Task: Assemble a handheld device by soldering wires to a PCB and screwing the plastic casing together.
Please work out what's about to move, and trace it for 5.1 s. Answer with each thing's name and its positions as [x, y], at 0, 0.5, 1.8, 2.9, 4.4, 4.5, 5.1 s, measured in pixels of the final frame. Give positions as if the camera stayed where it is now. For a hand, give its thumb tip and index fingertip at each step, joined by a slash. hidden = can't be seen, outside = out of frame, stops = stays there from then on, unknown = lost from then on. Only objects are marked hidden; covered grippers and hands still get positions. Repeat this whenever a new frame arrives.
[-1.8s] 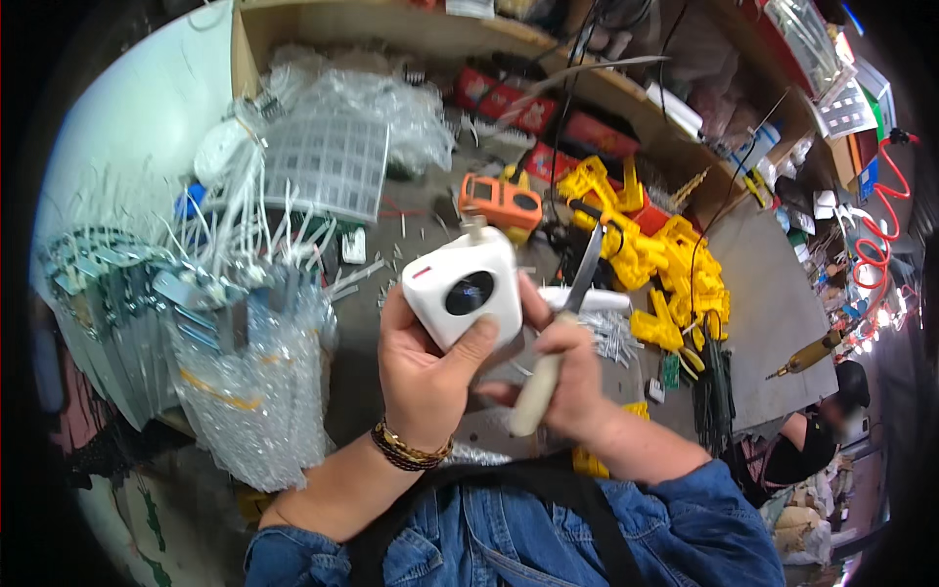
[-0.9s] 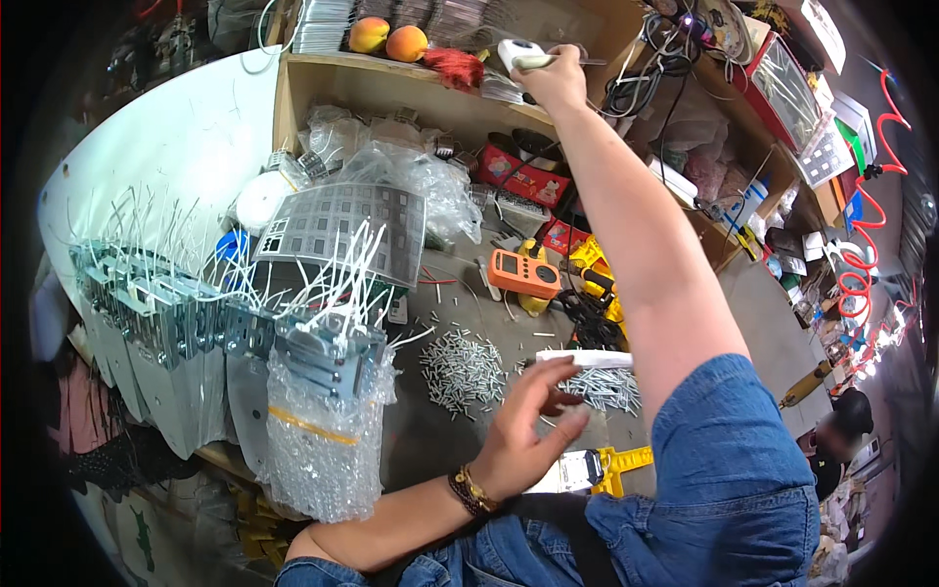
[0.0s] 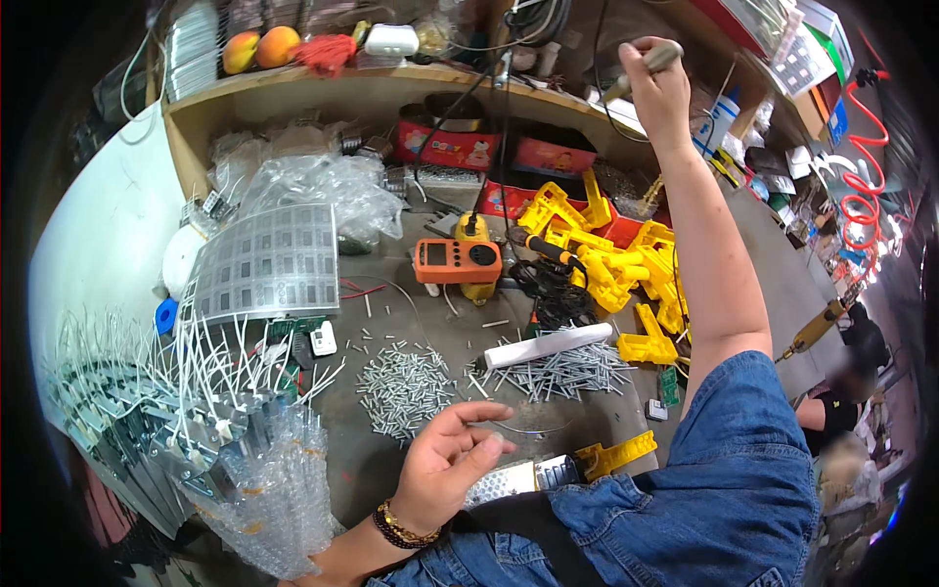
knife with cream handle: [648, 65] [599, 73] hidden hidden hidden hidden hidden
yellow casing half with bubble-wrapped plate: [577, 465] [577, 465] [629, 536] [548, 463] [548, 463] [548, 463] [558, 472]
green circuit board with heat sink: [669, 389] [669, 389] [669, 389] [662, 481] [639, 486] [634, 483] [661, 455]
left hand: [495, 442]/[497, 411] [496, 453]/[501, 417] [574, 556]/[600, 525] [566, 515]/[609, 472] [595, 513]/[596, 510] [590, 507]/[591, 502] [552, 484]/[547, 479]
right hand: [614, 48]/[625, 48] [585, 61]/[595, 68] [680, 440]/[681, 432] [682, 497]/[649, 480] [660, 449]/[618, 474] [651, 444]/[614, 470] [684, 424]/[651, 421]

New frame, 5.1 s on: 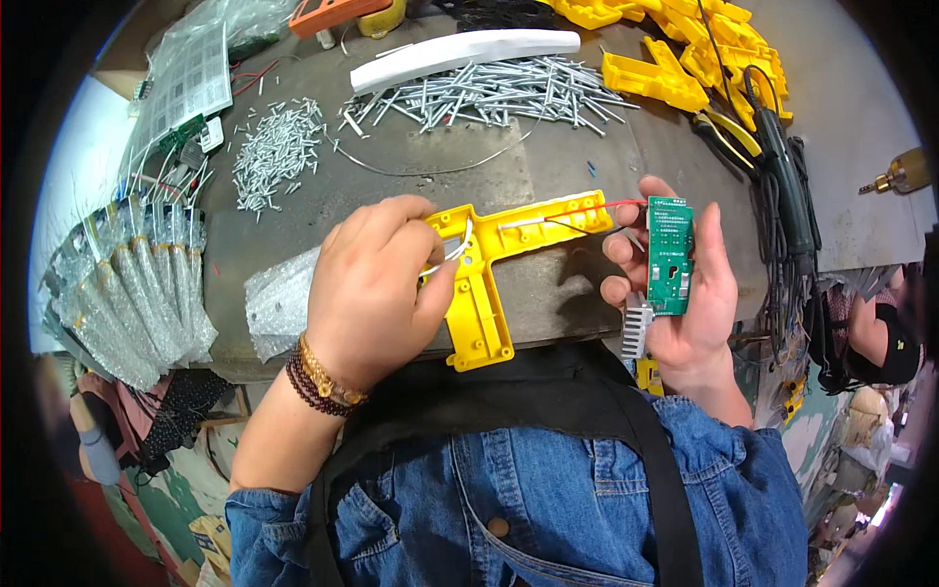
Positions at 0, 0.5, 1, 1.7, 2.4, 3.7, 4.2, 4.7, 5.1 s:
yellow casing half with bubble-wrapped plate: [464, 249] [465, 266] [452, 266] [416, 254] [409, 351] [465, 248] [480, 251] [461, 239] [448, 243]
green circuit board with heat sink: [669, 257] [656, 294] [649, 305] [674, 555] outside [495, 260] [466, 251] [485, 221] [484, 240]
left hand: [446, 269]/[429, 257] [419, 318]/[448, 270] [398, 310]/[429, 223] [408, 294]/[281, 264] [388, 319]/[235, 347] [442, 203]/[457, 187] [451, 224]/[437, 219] [443, 208]/[423, 214] [423, 208]/[416, 190]
right hand: [716, 205]/[645, 177] [698, 235]/[624, 210] [682, 253]/[616, 221] [748, 467]/[607, 404] [652, 429]/[553, 394] [493, 190]/[460, 191] [530, 369]/[500, 299] [503, 345]/[475, 293] [776, 205]/[790, 212]

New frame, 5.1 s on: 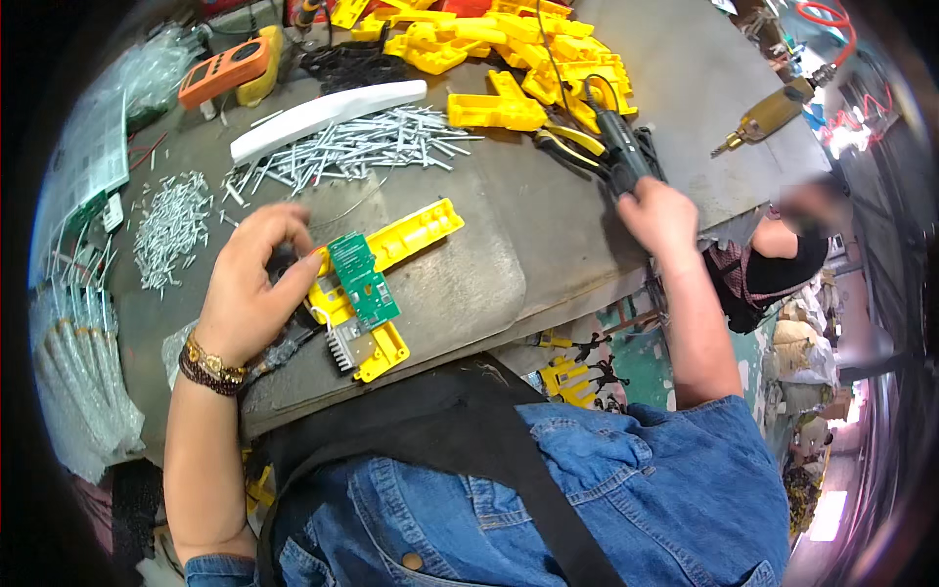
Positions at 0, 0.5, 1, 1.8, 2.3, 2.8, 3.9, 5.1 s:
yellow casing half with bubble-wrapped plate: [332, 291] [391, 245] stops
bundled black power cord: [646, 164] [687, 123] [180, 267] [132, 286] [139, 275] [169, 260] [183, 257] [180, 260]
black and yellow soldering iron: [305, 13] hidden hidden [358, 1] [410, 83] [462, 172] [459, 177] [495, 164]
left hand: [305, 261]/[297, 246] [347, 324]/[342, 298] [133, 209]/[162, 214] [292, 299]/[289, 267] [294, 296]/[287, 281] [350, 283]/[343, 273] [351, 278]/[347, 267] [361, 283]/[351, 274]
right hand: [630, 192]/[646, 195] [697, 110]/[675, 104] [370, 348]/[346, 320] [374, 39]/[367, 36] outside [548, 113]/[522, 128] [514, 118]/[502, 129] [568, 112]/[542, 113]

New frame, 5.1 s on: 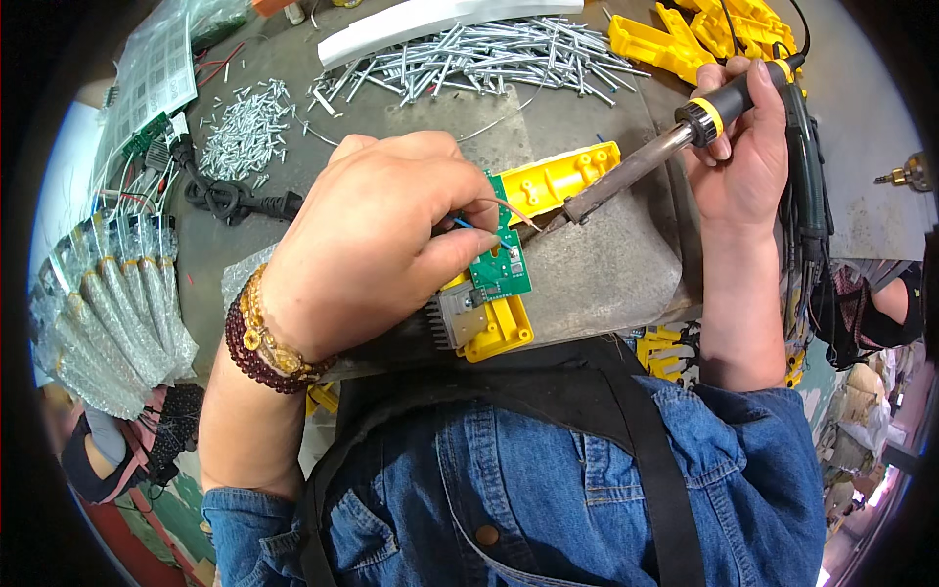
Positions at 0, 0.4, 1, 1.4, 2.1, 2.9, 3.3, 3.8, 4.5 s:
bundled black power cord: [225, 198] [216, 202] [191, 226] [200, 217] [213, 212] [211, 215] [212, 214] [216, 212] [204, 195]
black and yellow soldering iron: [701, 120] [725, 169] [682, 239] [684, 246] [683, 242] [683, 226] [683, 224] [695, 221] [707, 182]
left hand: [479, 236]/[467, 223] [452, 196]/[452, 196] [435, 271]/[444, 246] [429, 207]/[422, 198] [456, 196]/[448, 193] [457, 219]/[448, 204] [454, 219]/[443, 206] [455, 220]/[443, 206] [388, 199]/[369, 191]
right hand: [764, 75]/[732, 66] [824, 137]/[775, 116] [796, 266]/[778, 189] [788, 260]/[783, 198] [793, 249]/[781, 184] [772, 207]/[766, 169] [779, 212]/[768, 169] [797, 202]/[771, 169] [776, 142]/[745, 125]

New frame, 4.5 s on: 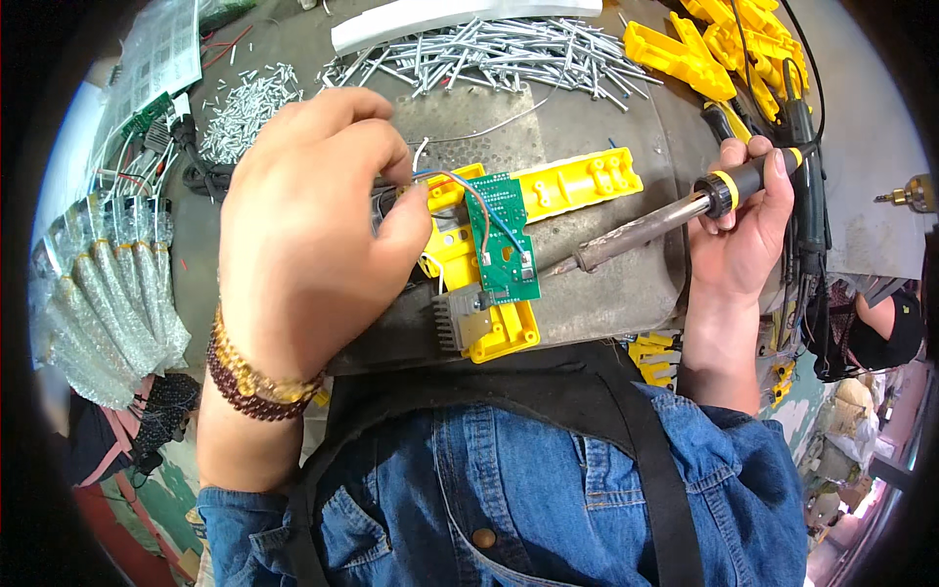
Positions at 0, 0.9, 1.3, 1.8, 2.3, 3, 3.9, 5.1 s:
green circuit board with heat sink: [502, 239] [502, 239] [494, 252] [496, 193] [500, 207] stops
bundled black power cord: [205, 179] [244, 177] stops
black and yellow soldering iron: [714, 194] [709, 209] [709, 204] [716, 204] [710, 203] [699, 193] [688, 191] [700, 181]
left hand: [396, 192]/[378, 183] [404, 258]/[413, 229] [446, 374]/[460, 299] [446, 237]/[444, 199] [431, 213]/[448, 205] [467, 243]/[475, 230] [459, 240]/[472, 231] [387, 295]/[423, 244]
right hand: [784, 160]/[755, 141] [785, 168]/[753, 177] [782, 163]/[752, 166] [783, 164]/[754, 157] [780, 160]/[748, 144] [799, 159]/[751, 149] [773, 159]/[741, 142] [778, 148]/[747, 139]

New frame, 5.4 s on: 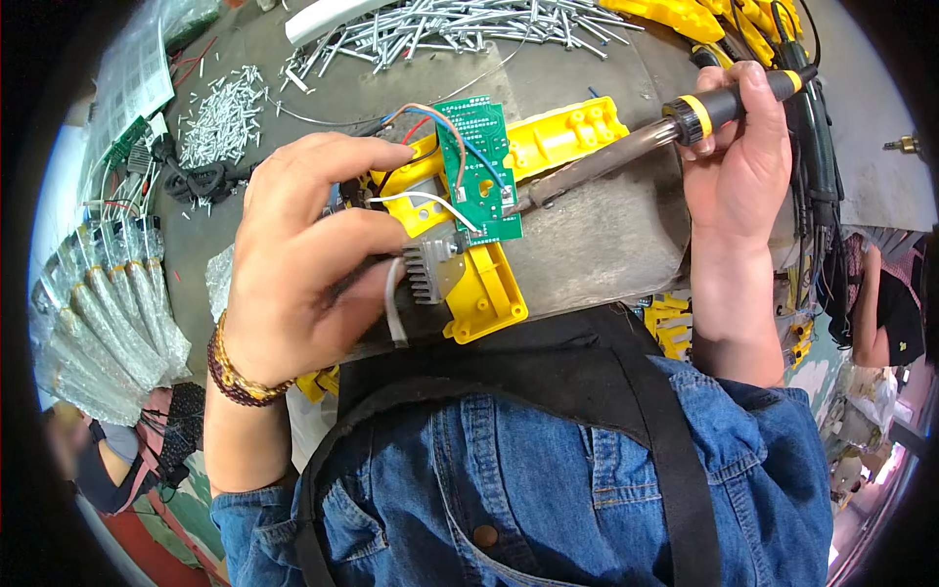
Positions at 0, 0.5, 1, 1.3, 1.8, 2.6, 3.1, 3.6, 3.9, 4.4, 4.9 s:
yellow casing half with bubble-wrapped plate: [423, 205] [423, 205] [423, 205] [423, 205] [423, 205] [423, 205] [423, 205] [423, 205] [423, 205] [398, 218] [391, 220]
green circuit board with heat sink: [478, 172] [478, 172] [478, 172] [473, 216] [479, 212] [485, 212] [476, 229] [476, 229] [459, 200] [437, 233] [433, 239]
left hand: [375, 262]/[381, 234] [453, 212]/[447, 189] [456, 204]/[459, 185] [432, 219]/[435, 197] [432, 222]/[438, 196] [436, 215]/[439, 193] [450, 230]/[449, 217] [443, 308]/[411, 226] [435, 338]/[396, 281] [428, 359]/[391, 309] [435, 366]/[397, 309]
right hand: [759, 76]/[725, 72] [769, 81]/[737, 78] [770, 81]/[739, 76] [766, 77]/[732, 74] [745, 63]/[706, 65] [751, 70]/[718, 63] unknown

